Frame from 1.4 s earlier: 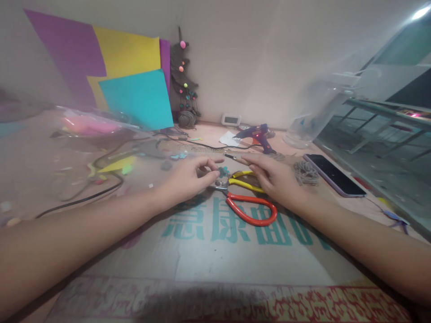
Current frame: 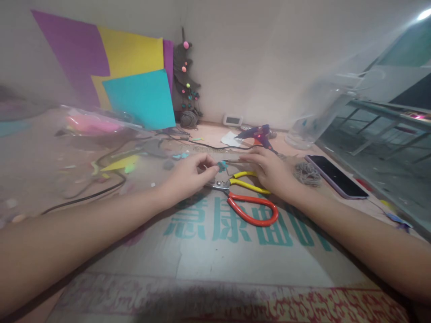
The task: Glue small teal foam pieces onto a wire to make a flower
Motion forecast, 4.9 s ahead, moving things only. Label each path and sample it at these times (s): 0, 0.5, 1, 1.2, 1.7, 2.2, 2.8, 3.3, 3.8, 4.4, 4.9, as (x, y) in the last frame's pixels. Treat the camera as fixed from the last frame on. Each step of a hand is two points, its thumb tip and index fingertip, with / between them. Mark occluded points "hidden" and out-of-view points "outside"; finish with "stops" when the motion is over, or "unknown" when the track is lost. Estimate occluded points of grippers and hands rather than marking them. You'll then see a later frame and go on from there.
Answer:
teal foam flower on wire stem: (222, 166) (225, 165) (228, 172) (228, 170) (219, 155) (219, 156) (225, 165) (229, 173) (229, 169) (225, 164) (227, 168)
left hand: (218, 168)/(214, 172) (221, 167)/(216, 171) (224, 173)/(220, 177) (223, 172)/(218, 176) (217, 160)/(212, 165) (216, 160)/(212, 165) (221, 167)/(216, 173) (225, 173)/(222, 176) (222, 170)/(218, 174) stops
right hand: (250, 162)/(239, 159) (230, 173)/(226, 171) (231, 173)/(230, 183) (233, 170)/(230, 182) (248, 165)/(245, 162) (267, 157)/(257, 146) (234, 169)/(229, 170) (232, 172)/(232, 180) (226, 183)/(224, 159) (232, 174)/(234, 161) (234, 178)/(230, 185)

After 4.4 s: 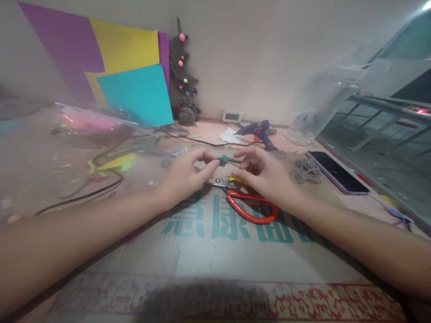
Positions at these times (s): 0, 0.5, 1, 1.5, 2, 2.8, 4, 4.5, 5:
teal foam flower on wire stem: (224, 161) (226, 164) (226, 165) (225, 163) (226, 164) (227, 164) (225, 172) stops
left hand: (218, 162)/(214, 167) (218, 165)/(215, 169) (219, 166)/(216, 170) (218, 165)/(215, 169) (219, 166)/(216, 169) (220, 167)/(217, 170) (224, 172)/(219, 175) (224, 166)/(223, 171) (219, 162)/(216, 164)
right hand: (231, 171)/(233, 158) (233, 175)/(229, 182) (235, 170)/(233, 162) (224, 185)/(226, 163) (232, 171)/(234, 179) (231, 171)/(237, 178) (227, 176)/(228, 181) stops

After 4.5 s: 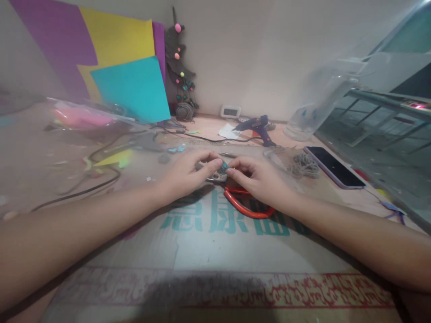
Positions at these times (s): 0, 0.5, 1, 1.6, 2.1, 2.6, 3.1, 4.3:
left hand: (222, 162)/(221, 167) (217, 157)/(214, 160) (212, 159)/(215, 157) (218, 162)/(220, 161) (221, 166)/(217, 171) (221, 164)/(223, 167) (218, 156)/(213, 165) (214, 162)/(218, 158)

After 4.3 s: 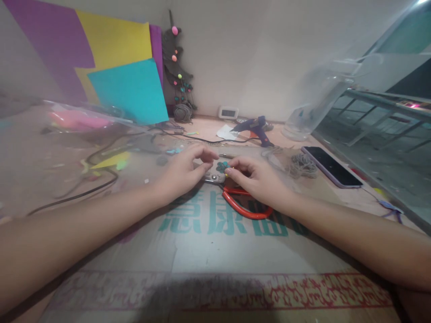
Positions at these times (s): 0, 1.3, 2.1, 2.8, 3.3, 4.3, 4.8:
left hand: (212, 163)/(216, 159) (220, 172)/(214, 176) (222, 177)/(216, 181) (220, 170)/(214, 175) (220, 170)/(215, 175) (221, 170)/(214, 176) (221, 166)/(213, 175)
right hand: (225, 171)/(225, 176) (225, 168)/(224, 168) (225, 172)/(226, 176) (238, 159)/(234, 164) (241, 165)/(233, 167) (245, 170)/(243, 173) (265, 131)/(268, 148)

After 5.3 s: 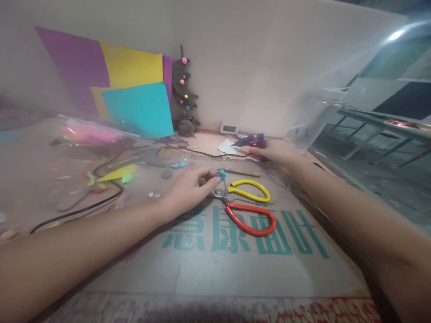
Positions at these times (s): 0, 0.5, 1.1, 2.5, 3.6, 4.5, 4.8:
dark blue hot glue gun: (252, 142) (263, 133) (265, 185) (259, 188) (259, 188) (266, 128) (249, 140)
right hand: (248, 150)/(254, 152) (254, 143)/(252, 141) (251, 190)/(257, 188) (247, 192)/(256, 191) (247, 192)/(256, 191) (259, 136)/(258, 137) (247, 145)/(251, 149)

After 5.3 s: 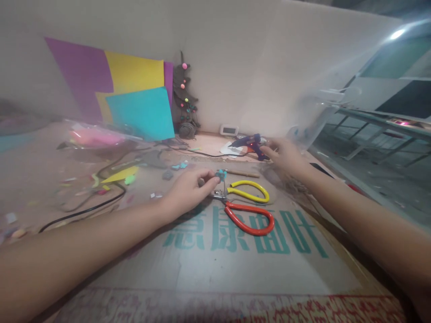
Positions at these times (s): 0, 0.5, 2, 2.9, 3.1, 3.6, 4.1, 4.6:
teal foam flower on wire stem: (222, 174) (221, 175) (223, 177) (223, 177) (225, 178) (225, 181) (227, 180) (224, 184)
slim metal craft tool: (242, 174) (230, 171) (241, 193) (248, 193) (247, 183) (248, 183) (247, 185) (243, 189)
right hand: (259, 149)/(262, 153) (238, 165)/(235, 165) (230, 186)/(226, 179) (231, 184)/(231, 178) (229, 179)/(227, 178) (227, 181)/(225, 185) (226, 183)/(227, 185) (225, 186)/(226, 189)

